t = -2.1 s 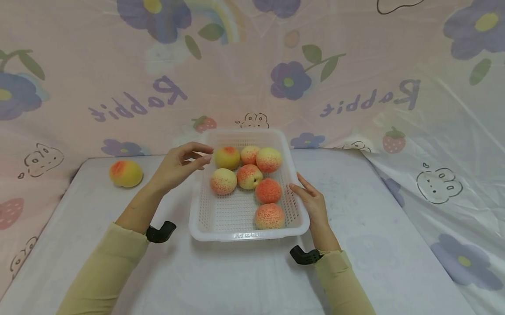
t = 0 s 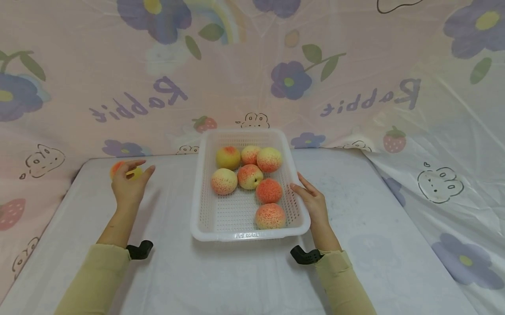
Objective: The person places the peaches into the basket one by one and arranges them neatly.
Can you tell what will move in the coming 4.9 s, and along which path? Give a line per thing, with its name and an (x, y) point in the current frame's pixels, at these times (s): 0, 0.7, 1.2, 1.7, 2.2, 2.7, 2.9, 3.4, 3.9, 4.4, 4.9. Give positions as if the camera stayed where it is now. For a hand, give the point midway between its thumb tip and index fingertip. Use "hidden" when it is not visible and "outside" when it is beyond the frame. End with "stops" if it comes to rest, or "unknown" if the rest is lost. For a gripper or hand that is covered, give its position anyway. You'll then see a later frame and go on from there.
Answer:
left hand: (148, 164) (138, 159) (132, 158) (133, 158) (131, 163) (130, 165) (129, 167) (130, 169) (131, 172) (133, 172) (136, 170)

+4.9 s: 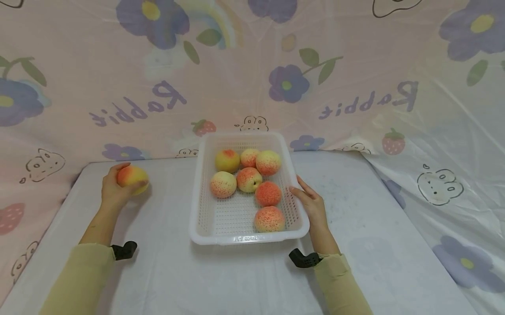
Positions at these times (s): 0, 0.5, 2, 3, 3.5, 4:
yellow peach with red blush: (133, 179) (138, 175) (173, 176) (210, 187) (222, 192) (227, 197)
left hand: (136, 173) (141, 170) (181, 174) (215, 187) (230, 193) (236, 199)

